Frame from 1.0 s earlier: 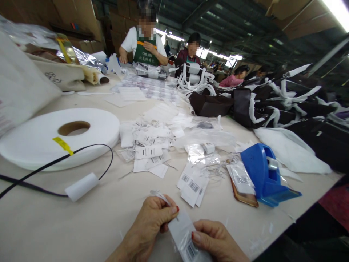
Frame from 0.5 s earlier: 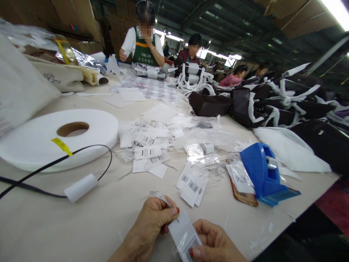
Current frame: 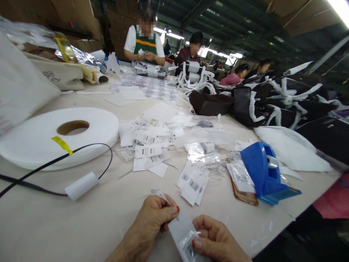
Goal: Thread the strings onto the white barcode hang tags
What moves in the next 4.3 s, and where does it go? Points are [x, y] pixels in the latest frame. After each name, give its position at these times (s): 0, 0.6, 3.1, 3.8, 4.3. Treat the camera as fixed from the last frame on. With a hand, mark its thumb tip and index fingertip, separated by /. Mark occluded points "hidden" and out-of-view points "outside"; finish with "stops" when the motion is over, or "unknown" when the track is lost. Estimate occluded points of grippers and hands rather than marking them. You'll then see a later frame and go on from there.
white barcode hang tag in clear plastic sleeve: [184, 236] [188, 240] [179, 224] [181, 226] [181, 223]
left hand: [182, 209]/[177, 214] [184, 213]/[179, 218] [185, 208]/[182, 211] [187, 209]/[187, 213] [187, 207]/[189, 207]
right hand: [196, 246]/[193, 235] [196, 231]/[196, 238] unknown

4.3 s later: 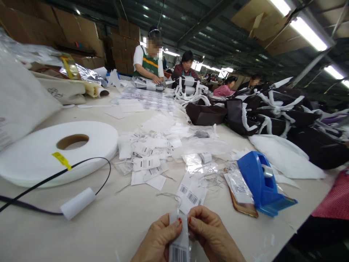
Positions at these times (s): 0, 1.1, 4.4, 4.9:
left hand: [186, 222]/[188, 221] [191, 235]/[196, 239] unknown
right hand: [189, 219]/[189, 223] [194, 237]/[196, 233] [293, 190]/[293, 193] [284, 208]/[281, 212]

